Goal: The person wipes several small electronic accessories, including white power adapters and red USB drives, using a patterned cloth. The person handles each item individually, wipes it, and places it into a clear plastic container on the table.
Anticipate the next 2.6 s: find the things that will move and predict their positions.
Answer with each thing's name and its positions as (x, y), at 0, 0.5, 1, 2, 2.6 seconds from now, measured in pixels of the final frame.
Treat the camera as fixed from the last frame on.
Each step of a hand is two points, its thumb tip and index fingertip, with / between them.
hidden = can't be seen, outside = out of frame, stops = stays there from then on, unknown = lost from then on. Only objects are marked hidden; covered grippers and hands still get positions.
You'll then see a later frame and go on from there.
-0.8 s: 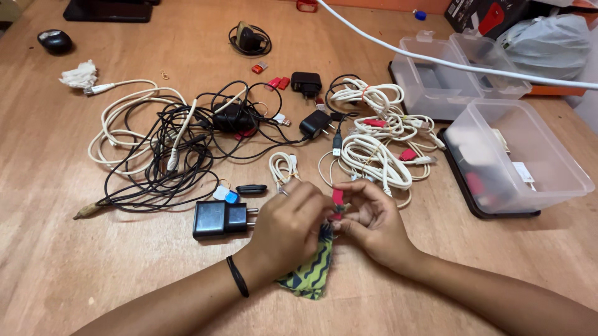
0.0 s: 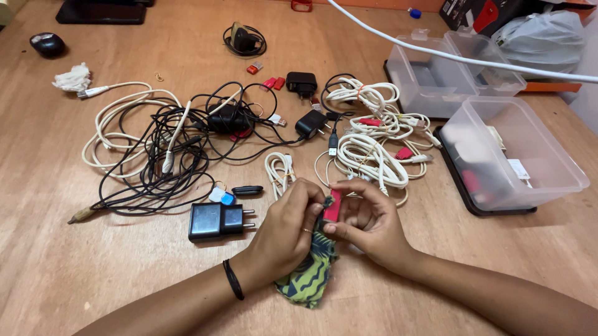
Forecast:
red USB drive: (333, 205) (335, 208) (337, 209) (330, 221) (531, 154)
green and navy patterned cloth: (309, 271) (312, 267) (312, 264) (303, 251) (307, 264)
left hand: (319, 205)/(317, 199) (322, 209)/(323, 201) (323, 210)/(326, 201) (307, 188)/(306, 184) (319, 214)/(324, 208)
right hand: (330, 229)/(332, 188) (333, 229)/(329, 194) (335, 227)/(333, 195) (330, 237)/(327, 203) (533, 171)/(513, 147)

